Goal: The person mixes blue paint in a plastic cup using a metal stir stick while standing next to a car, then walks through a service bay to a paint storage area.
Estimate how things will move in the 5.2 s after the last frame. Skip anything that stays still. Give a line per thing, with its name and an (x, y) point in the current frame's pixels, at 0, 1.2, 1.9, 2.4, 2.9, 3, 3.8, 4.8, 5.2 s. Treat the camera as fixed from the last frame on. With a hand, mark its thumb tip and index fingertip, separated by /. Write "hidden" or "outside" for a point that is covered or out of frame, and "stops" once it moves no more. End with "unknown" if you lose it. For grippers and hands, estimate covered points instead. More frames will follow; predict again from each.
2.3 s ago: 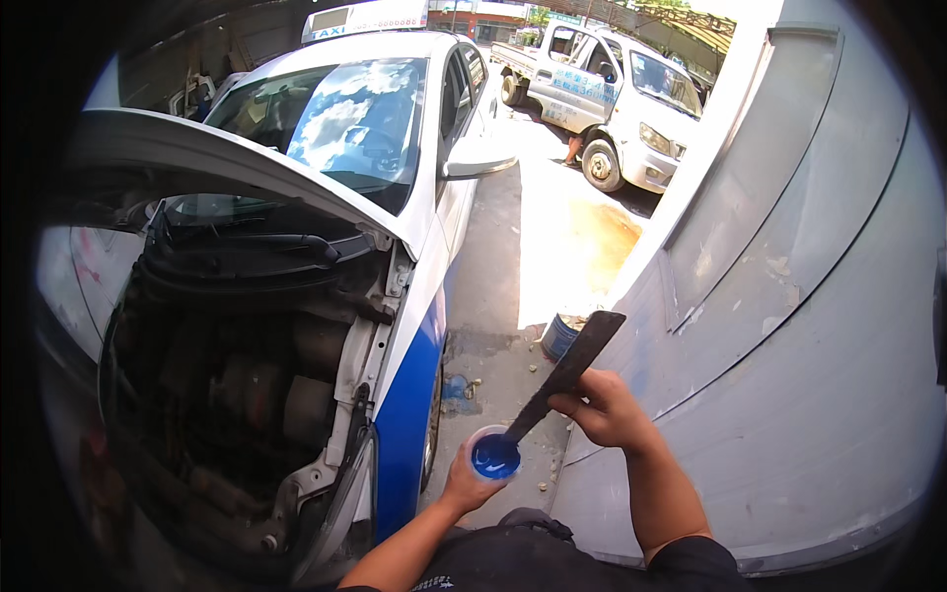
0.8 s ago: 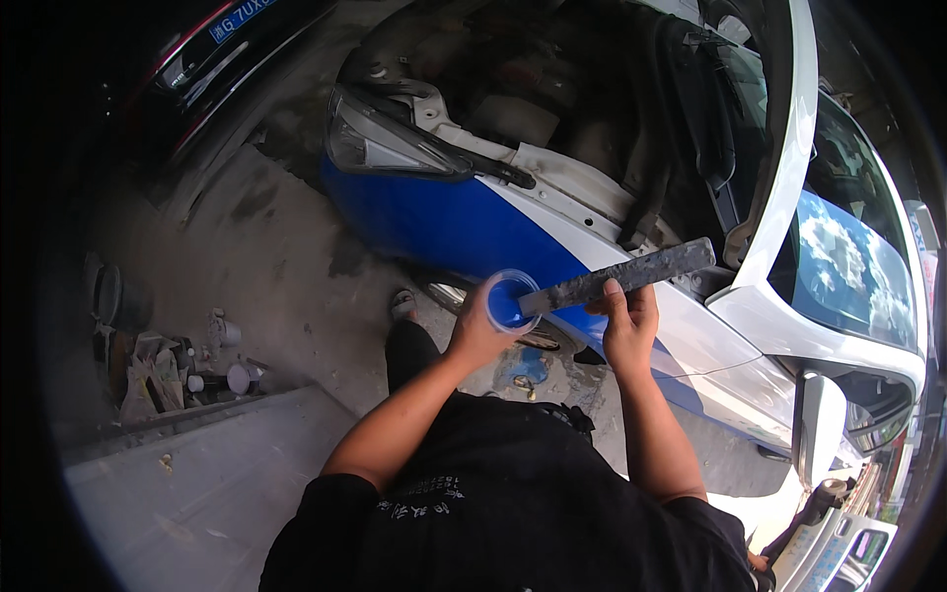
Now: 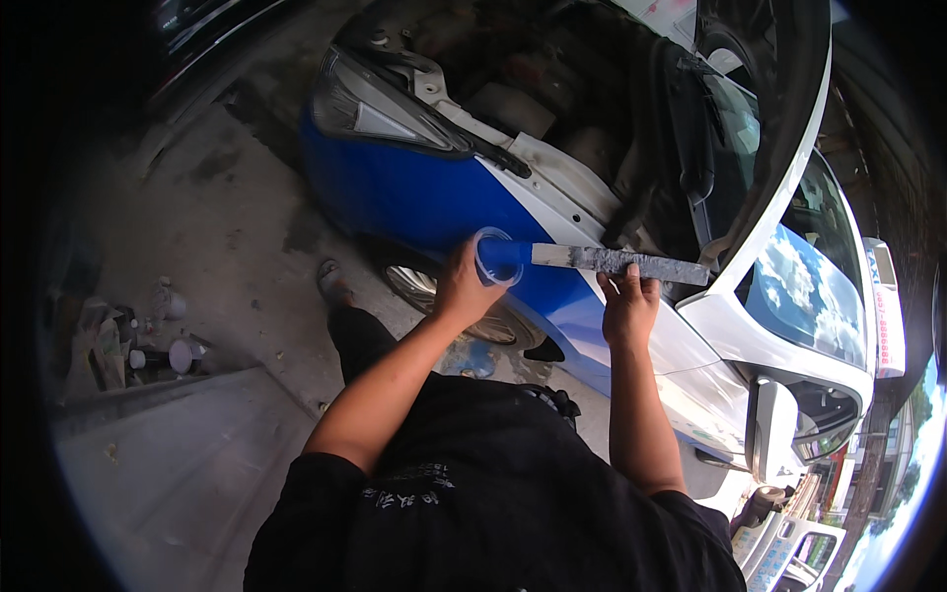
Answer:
clear plastic cup of blue paint: (496, 258) (502, 254) (496, 291) (476, 301) (477, 300) (476, 300) (443, 293) (141, 163) (106, 187)
long flat metal stir stick: (598, 260) (589, 275) (577, 323) (557, 331) (553, 329) (553, 329) (563, 290) (103, 109) hidden
left hand: (511, 280)/(483, 230) (517, 273)/(490, 228) (508, 312)/(487, 268) (489, 322)/(470, 280) (487, 322)/(468, 279) (487, 322)/(468, 278) (461, 312)/(432, 270) (156, 151)/(139, 151) (119, 162)/(102, 182)
right hand: (635, 265)/(632, 260) (626, 289)/(625, 282) (608, 336)/(603, 334) (586, 344)/(582, 341) (582, 344)/(578, 342) (582, 344)/(578, 342) (560, 294)/(561, 279) (96, 121)/(97, 121) unknown

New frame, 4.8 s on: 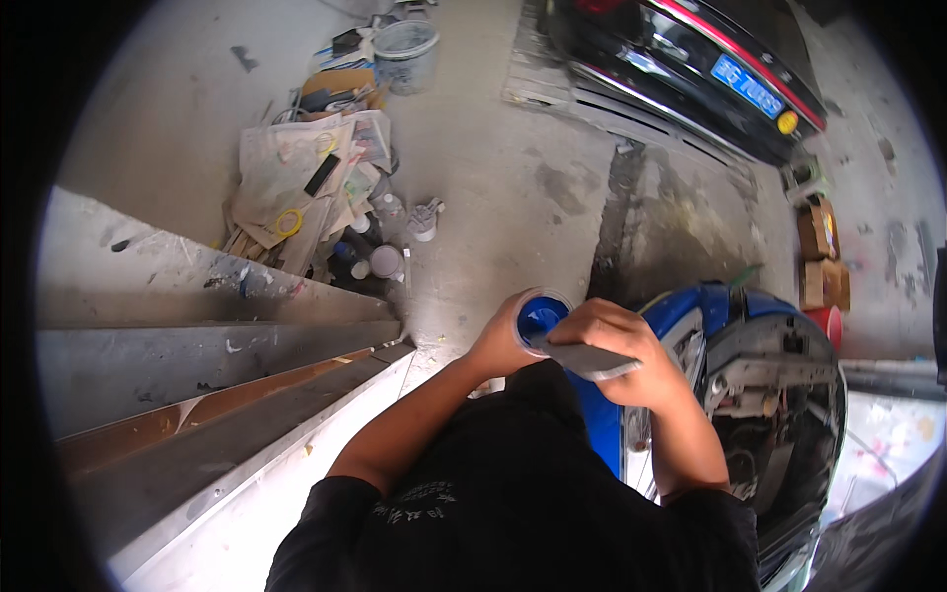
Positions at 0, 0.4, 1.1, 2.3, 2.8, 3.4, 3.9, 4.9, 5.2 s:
clear plastic cup of blue paint: (542, 321) (498, 214) (435, 112) (488, 235) (497, 241) (451, 177) (435, 154) (442, 100) (442, 98)
long flat metal stir stick: (582, 357) (513, 156) (384, 53) (556, 273) (568, 276) (476, 253) (416, 240) (364, 140) (361, 137)
paint can with grey pouring lid and handle: (425, 221) (425, 221) (425, 221) (425, 221) (425, 221) (466, 79) (433, 43) outside outside
left hand: (558, 344)/(551, 301) (530, 229)/(500, 192) (450, 109)/(421, 101) (485, 220)/(479, 258) (490, 222)/(491, 259) (461, 164)/(440, 203) (446, 139)/(420, 174) (457, 93)/(428, 116) (456, 89)/(427, 113)
right hand: (566, 349)/(567, 336) (516, 152)/(512, 145) (396, 57)/(383, 59) (441, 195)/(437, 193) (422, 206)/(428, 203) (441, 98)/(442, 87) (429, 34)/(424, 27) outside outside

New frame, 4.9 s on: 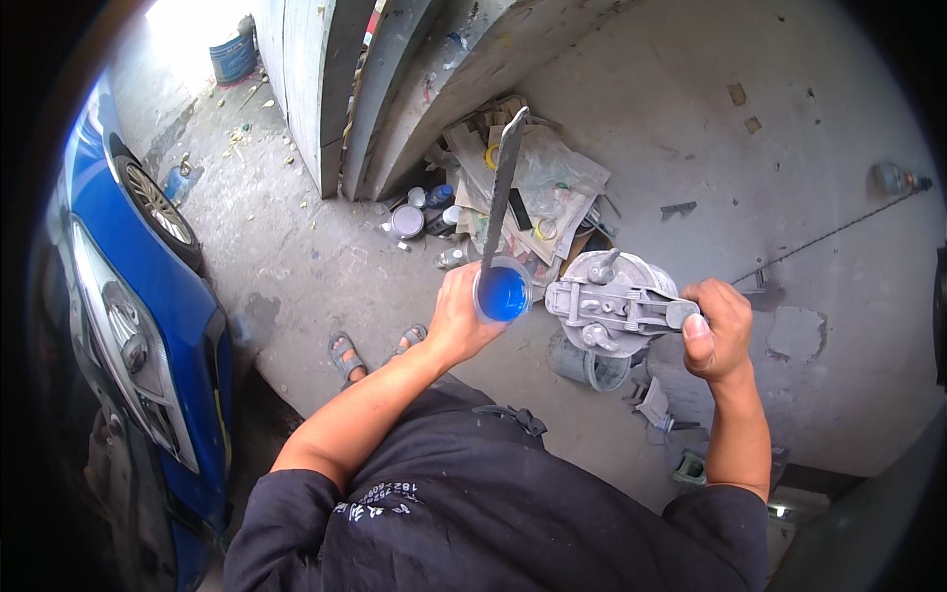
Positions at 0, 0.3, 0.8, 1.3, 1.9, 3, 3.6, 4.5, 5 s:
clear plastic cup of blue paint: (502, 292) (504, 291) (508, 291) (511, 289) (510, 290) (394, 314) (363, 288) (478, 300) (425, 314)
long flat metal stir stick: (502, 192) (505, 189) (500, 188) (503, 190) (501, 192) (303, 297) (313, 274) (351, 252) (473, 189)
paint can with grey pouring lid and handle: (611, 303) (610, 301) (607, 297) (610, 297) (608, 296) (510, 295) (419, 269) hidden hidden
left hand: (504, 315)/(490, 265) (509, 315)/(494, 264) (511, 316)/(498, 265) (512, 315)/(501, 260) (514, 315)/(502, 262) (418, 326)/(394, 289) (382, 295)/(347, 267) (491, 326)/(460, 271) (443, 334)/(414, 281)
right hand: (683, 319)/(689, 300) (690, 314)/(687, 296) (663, 317)/(685, 297) (679, 310)/(681, 297) (670, 309)/(675, 296) (539, 306)/(536, 320) (427, 295)/(425, 295) (533, 248)/(531, 229) (461, 268)/(488, 245)

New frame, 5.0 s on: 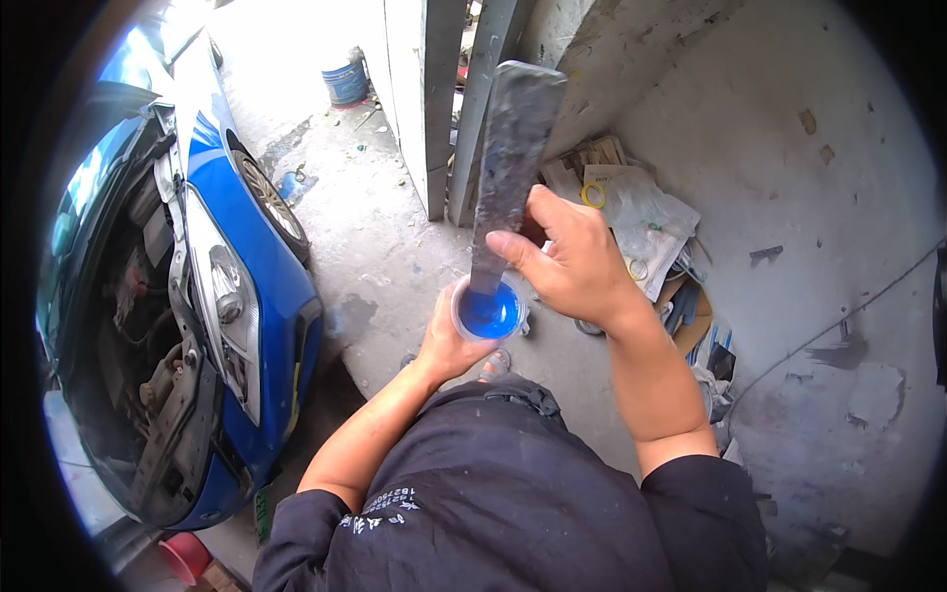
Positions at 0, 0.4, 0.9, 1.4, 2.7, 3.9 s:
clear plastic cup of blue paint: (488, 309) (473, 291) (488, 304) (493, 297) (502, 305) (511, 308)
long flat metal stir stick: (507, 185) (564, 185) (625, 244) (591, 285) (638, 247) (658, 300)
left hand: (503, 330)/(483, 279) (484, 318)/(454, 260) (503, 328)/(475, 269) (507, 326)/(479, 266) (511, 335)/(507, 274) (520, 340)/(512, 278)
right hand: (495, 245)/(521, 231) (505, 261)/(518, 241) (565, 280)/(574, 268) (553, 302)/(566, 290) (583, 282)/(589, 270) (583, 310)/(586, 298)

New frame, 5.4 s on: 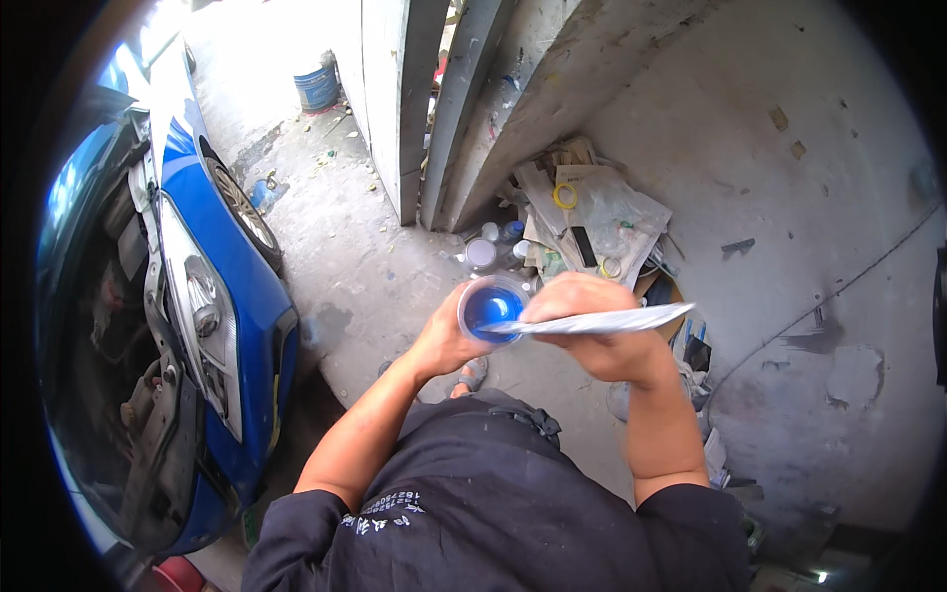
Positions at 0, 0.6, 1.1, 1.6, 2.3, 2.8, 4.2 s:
clear plastic cup of blue paint: (493, 311) (483, 290) (479, 299) (482, 306) (479, 279) (463, 270) (417, 260)
long flat metal stir stick: (592, 321) (597, 239) (604, 255) (545, 279) (547, 333) (603, 235) (536, 203)
left hand: (504, 343)/(494, 283) (497, 317)/(470, 263) (492, 334)/(483, 269) (483, 349)/(498, 280) (496, 317)/(481, 251) (480, 293)/(440, 241) (437, 289)/(395, 230)
right hand: (550, 320)/(547, 311) (564, 263)/(569, 253) (557, 282)/(558, 268) (527, 313)/(522, 294) (532, 302)/(524, 286) (571, 246)/(572, 243) (590, 186)/(590, 179)

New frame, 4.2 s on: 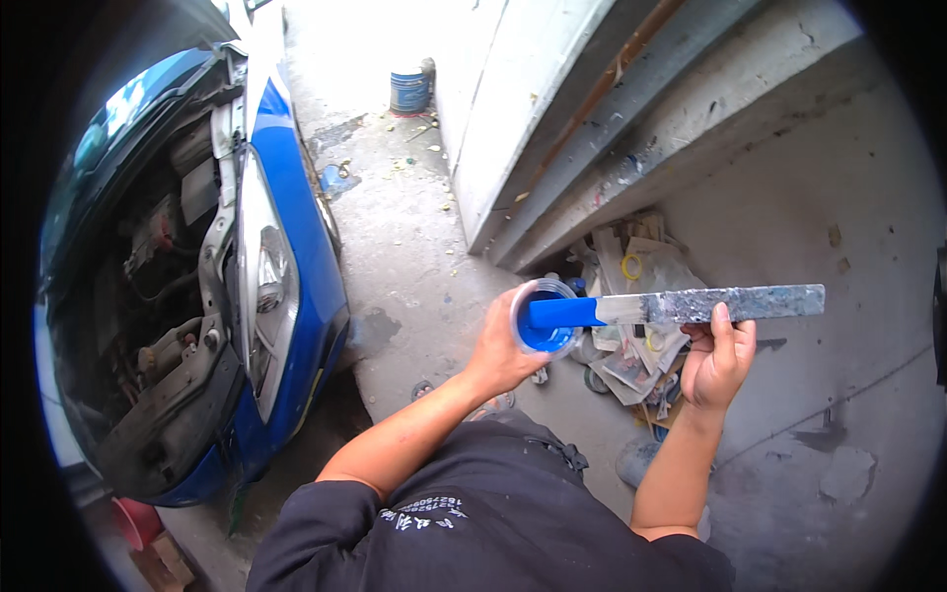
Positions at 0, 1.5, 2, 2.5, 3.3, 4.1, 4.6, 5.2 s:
clear plastic cup of blue paint: (545, 318) (330, 107) (315, 82) (283, 94) (292, 89) (286, 107) (280, 116) (280, 114)
long flat metal stir stick: (673, 306) (344, 28) (300, 5) (279, 36) (264, 48) (267, 71) (261, 79) (259, 81)
left hand: (554, 347)/(531, 285) (354, 112)/(318, 96) (335, 81)/(302, 79) (312, 84)/(280, 86) (299, 82)/(281, 93) (292, 99)/(276, 113) (287, 107)/(272, 126) (287, 105)/(271, 125)
right hand: (718, 306)/(717, 299) (340, 35)/(331, 29) (310, 13)/(308, 10) (286, 30)/(280, 30) (272, 52)/(269, 55) (266, 67)/(266, 70) (259, 67)/(260, 70) (257, 67)/(256, 71)

